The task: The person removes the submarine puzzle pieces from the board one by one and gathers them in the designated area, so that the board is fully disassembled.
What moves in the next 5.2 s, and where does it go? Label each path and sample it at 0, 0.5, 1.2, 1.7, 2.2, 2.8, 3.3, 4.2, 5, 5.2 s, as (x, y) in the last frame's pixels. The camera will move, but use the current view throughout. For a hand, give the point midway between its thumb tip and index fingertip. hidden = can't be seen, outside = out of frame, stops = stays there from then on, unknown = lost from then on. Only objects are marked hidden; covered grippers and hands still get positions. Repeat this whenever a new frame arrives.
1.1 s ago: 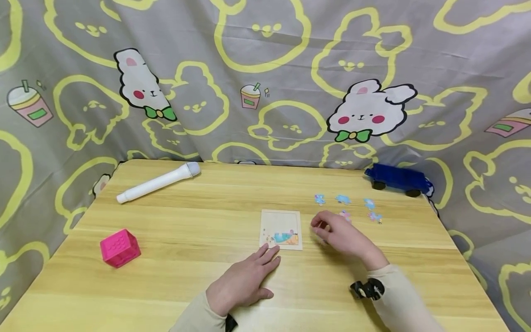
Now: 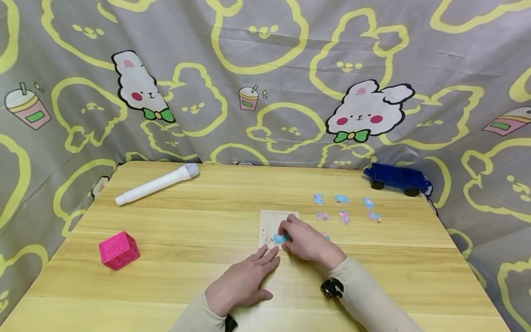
light blue puzzle piece: (280, 239) (280, 238) (279, 238) (279, 238) (290, 231) (347, 236) (350, 241) stops
right hand: (282, 241) (281, 241) (281, 239) (284, 237) (294, 231) (352, 233) (353, 238) (294, 239) stops

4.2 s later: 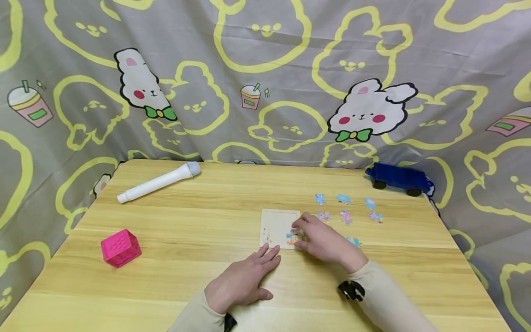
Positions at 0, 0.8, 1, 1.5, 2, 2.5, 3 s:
orange corner puzzle piece: (293, 238) (291, 238) (292, 238) (295, 237) (325, 228) (362, 232) (376, 243)
right hand: (296, 238) (291, 240) (293, 236) (295, 234) (326, 223) (364, 225) (378, 238)

